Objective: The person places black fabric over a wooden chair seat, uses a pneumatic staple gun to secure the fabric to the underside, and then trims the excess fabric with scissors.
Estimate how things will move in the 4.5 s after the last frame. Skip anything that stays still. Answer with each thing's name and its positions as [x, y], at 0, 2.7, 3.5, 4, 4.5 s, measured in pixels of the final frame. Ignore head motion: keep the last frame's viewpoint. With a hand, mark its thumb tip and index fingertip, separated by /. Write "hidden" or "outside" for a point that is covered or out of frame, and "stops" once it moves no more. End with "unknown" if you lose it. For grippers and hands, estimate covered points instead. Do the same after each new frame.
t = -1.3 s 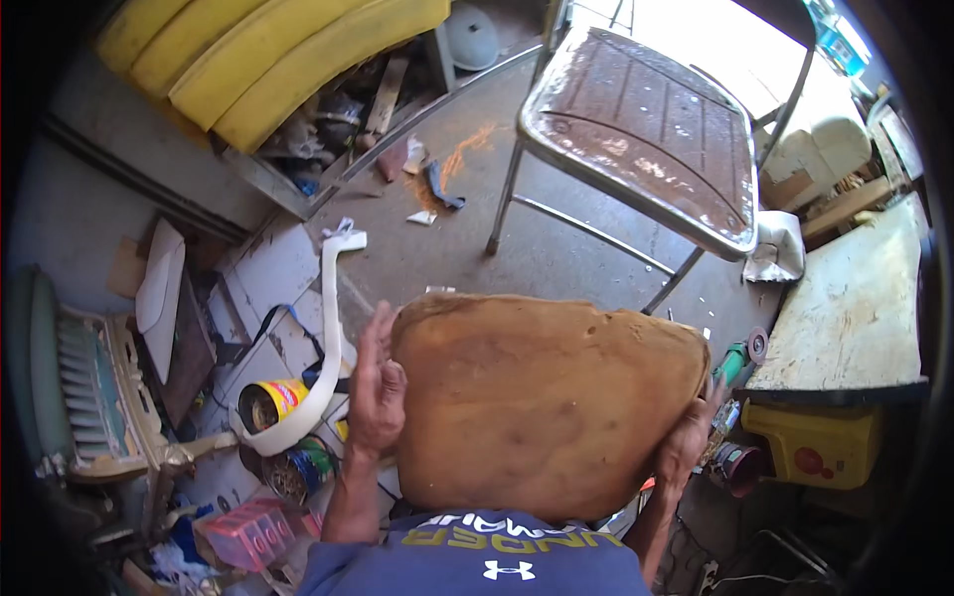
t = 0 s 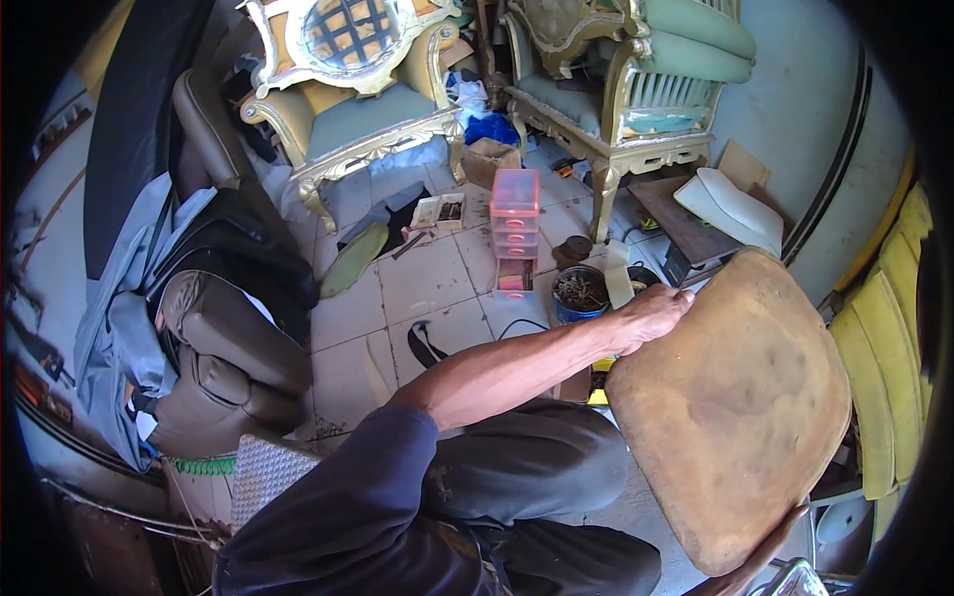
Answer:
wooden chair seat with brown foam: [730, 410] [653, 535] [653, 535] hidden hidden
black fabric sheet: hidden [644, 304] [719, 554] [666, 537] [624, 523]
left hand: [691, 293]/[689, 325] [657, 193]/[679, 150] [784, 443]/[787, 462] [649, 399]/[667, 413] [587, 405]/[609, 424]
right hand: [811, 502]/[786, 483] [595, 585]/outside outside [561, 592]/[579, 590] [533, 555]/[537, 558]

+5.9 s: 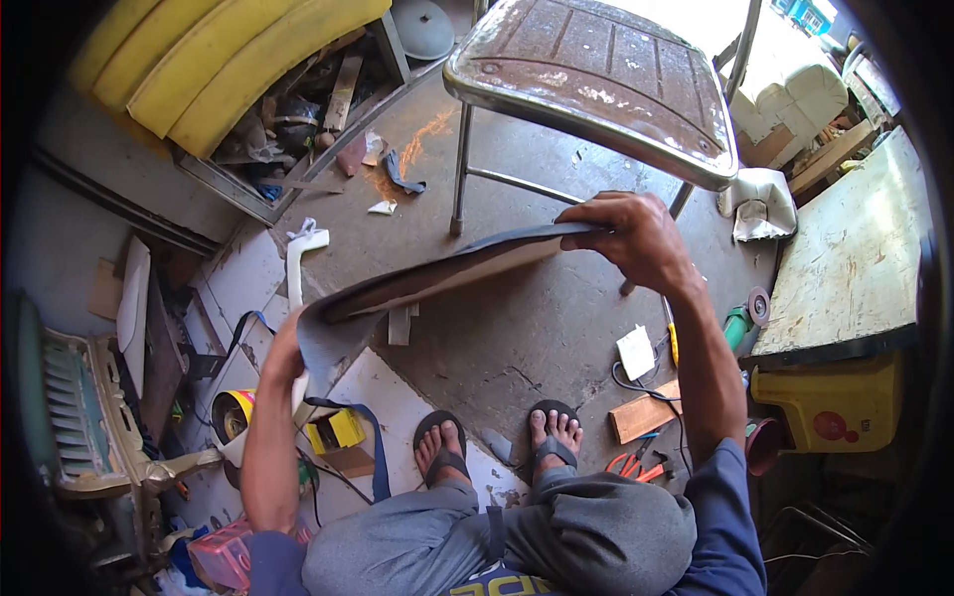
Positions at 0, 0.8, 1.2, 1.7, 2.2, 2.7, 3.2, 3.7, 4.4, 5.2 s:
wooden chair seat with brown foam: [455, 280] [490, 261] [496, 269] [489, 294] [494, 302] [491, 287] [489, 288] [490, 279] [494, 287] [482, 264]
black fabric sheet: [432, 271] [517, 195] [562, 204] [573, 248] [503, 256] [496, 242] [478, 258] [481, 234] [529, 239] [529, 168]
left hand: [331, 317]/[344, 316] [457, 206]/[461, 184] [564, 194]/[563, 175] [551, 259]/[565, 261] [408, 262]/[405, 243] [384, 263]/[388, 245] [347, 292]/[363, 260] [347, 257]/[382, 221] [493, 213]/[510, 175] [449, 206]/[447, 183]
right hand: [569, 246]/[564, 217] [596, 219]/[584, 194] [594, 225]/[580, 199] [607, 274]/[588, 245] [626, 268]/[611, 246] [624, 255]/[608, 228] [614, 254]/[593, 227] [620, 236]/[594, 216] [605, 251]/[584, 232] [653, 482]/[656, 478]

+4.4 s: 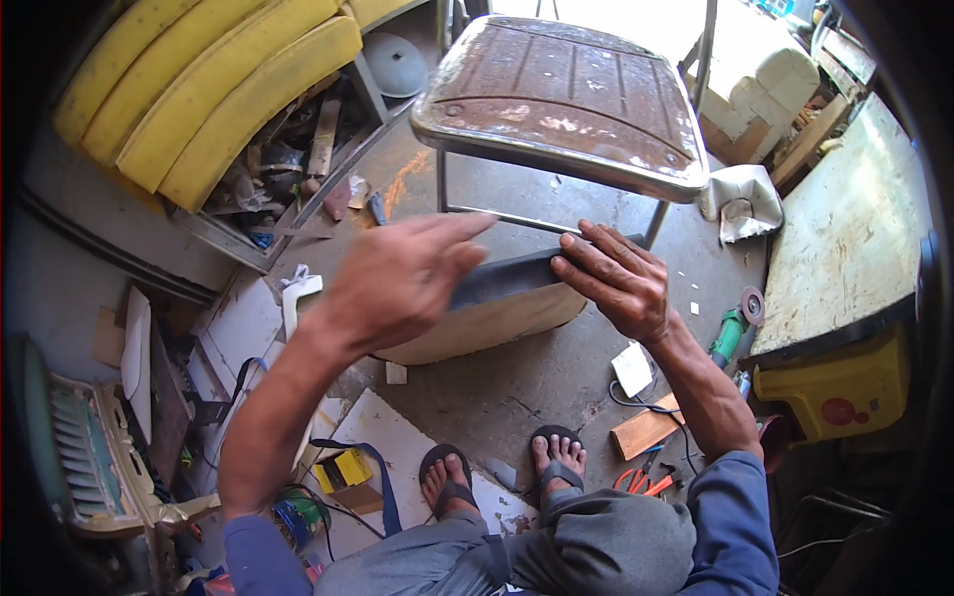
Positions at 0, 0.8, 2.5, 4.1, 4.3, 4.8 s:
wooden chair seat with brown foam: [477, 325] [471, 303] [464, 303] [539, 379] [540, 382] [538, 373]
black fabric sheet: [504, 276] [497, 201] [486, 199] [611, 289] [614, 289] [566, 294]
blue pneumatic staple gun: hidden hidden outside [644, 383] [635, 376] [626, 403]
left hand: [462, 257]/[476, 217] [424, 250]/[421, 227] [419, 242]/[424, 220] [572, 313]/[565, 293] [572, 320]/[564, 299] [500, 346]/[514, 297]
right hand: [581, 277]/[556, 262] [664, 491]/[667, 487] outside [605, 403]/[611, 405] [600, 398]/[605, 389] [591, 423]/[594, 418]

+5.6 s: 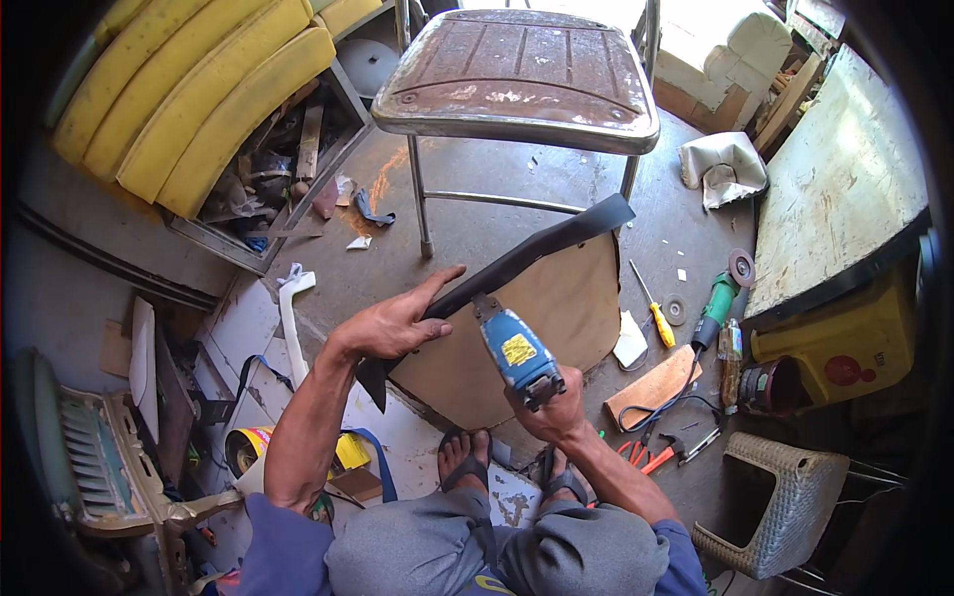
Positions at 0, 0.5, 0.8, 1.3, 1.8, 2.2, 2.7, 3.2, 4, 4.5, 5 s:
wooden chair seat with brown foam: [514, 320] [504, 345] [507, 328] hidden hidden hidden [533, 411] hidden hidden hidden hidden
black fabric sheet: [499, 270] [517, 266] [516, 257] [502, 368] [522, 365] [531, 445] [517, 506] [536, 470] [501, 456] [542, 494] hidden
blue pneumatic staple gun: [516, 352] [564, 330] [613, 381] [651, 545] stops
left hand: [449, 333]/[460, 271] [453, 333]/[471, 295] [443, 325]/[461, 289] [431, 542]/[473, 525] [350, 364]/[352, 347] [347, 361]/[314, 317] [460, 425]/[398, 418] [432, 357]/[385, 355] [445, 332]/[430, 372] [557, 467]/[567, 382] unknown
right hand: [503, 386]/[515, 354] [548, 355]/[549, 357] [596, 412]/[604, 394] [693, 507]/[709, 496] [677, 400]/[691, 368] [747, 430]/[797, 366] [680, 412]/[708, 396] [685, 369]/[695, 370] [548, 484]/[566, 378] [593, 392]/[634, 386] unknown

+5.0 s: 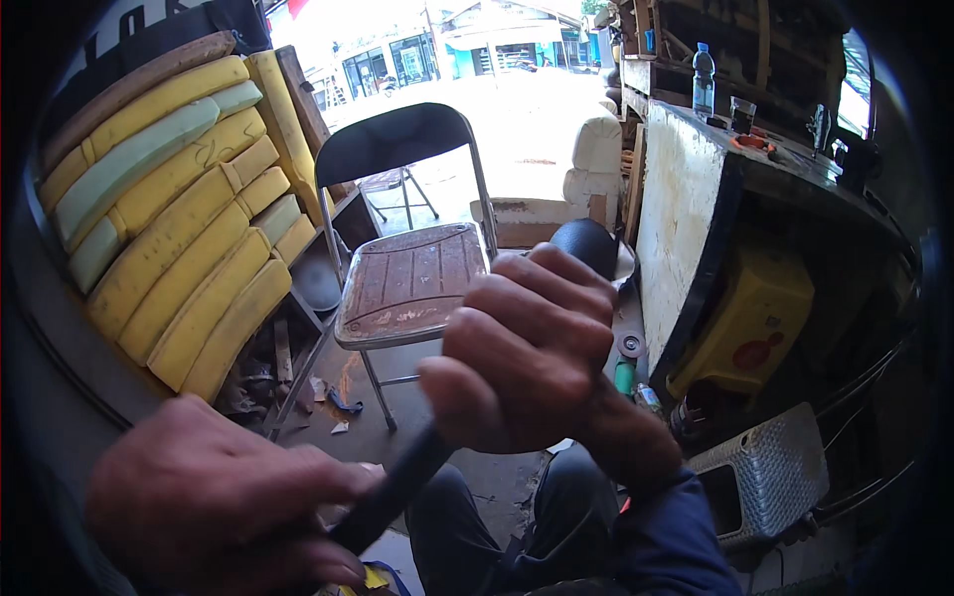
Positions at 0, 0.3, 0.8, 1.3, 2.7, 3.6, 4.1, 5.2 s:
wooden chair seat with brown foam: hidden [492, 479] [460, 477] [450, 481] [460, 478] [449, 452] [452, 460] [513, 510]
black fabric sheet: [425, 462] [579, 376] [578, 444] [552, 384] [584, 478] [530, 419] [533, 421] [517, 420]
blue pneumatic staple gun: [663, 574] [663, 574] [660, 567] [672, 529] [650, 531] [611, 518] [661, 520] hidden
left hand: [371, 579]/[358, 486] [597, 505]/[603, 422] [572, 537]/[580, 490] [566, 538]/[571, 497] outside/[568, 588] [561, 540]/[573, 530] [502, 495]/[506, 490] [497, 423]/[481, 411]
right hand: [403, 361]/[484, 357] [623, 373]/[583, 376] [649, 584]/[662, 569] [669, 536]/[677, 537] [644, 550]/[656, 527] [615, 536]/[623, 507] [658, 539]/[665, 524] [533, 420]/[543, 405]

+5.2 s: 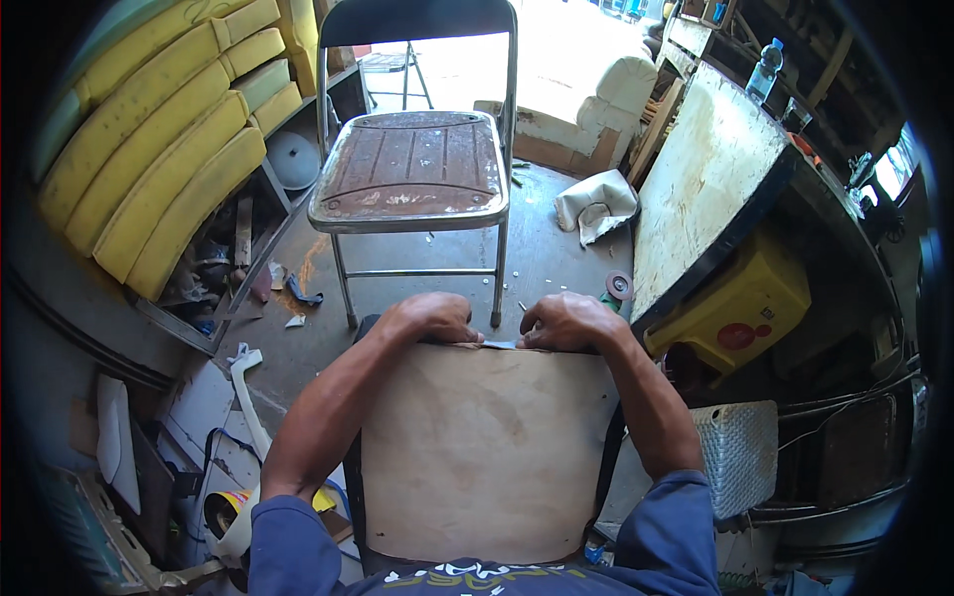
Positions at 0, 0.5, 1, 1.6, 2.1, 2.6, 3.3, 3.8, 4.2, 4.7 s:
wooden chair seat with brown foam: [484, 447] [488, 448] [488, 446] [487, 448] [484, 449] [476, 486] [469, 481] [419, 472] [427, 470] [437, 481]
black fabric sheet: [499, 343] [517, 332] [514, 337] [512, 338] [510, 350] [504, 406] [513, 396] [433, 373] [456, 376] [495, 379]
blue pneumatic staple gun: hidden [600, 547] [600, 547] [600, 547] [600, 547] [600, 547] [600, 547] [599, 517] [598, 489] [594, 448]
left hand: [477, 343]/[457, 325] [500, 332]/[487, 306] [498, 344]/[483, 329] [499, 350]/[491, 345] [484, 352]/[494, 340] [463, 411]/[493, 395] [511, 408]/[506, 397] [398, 402]/[394, 396] [415, 403]/[404, 376] [455, 410]/[439, 377]
right hand: [521, 346]/[530, 330] [536, 316]/[540, 308] [531, 353]/[535, 340] [523, 353]/[528, 358] [531, 353]/[534, 342] [544, 425]/[517, 395] [534, 433]/[516, 410] [575, 549]/[602, 531] [579, 549]/[596, 524] [577, 490]/[582, 448]

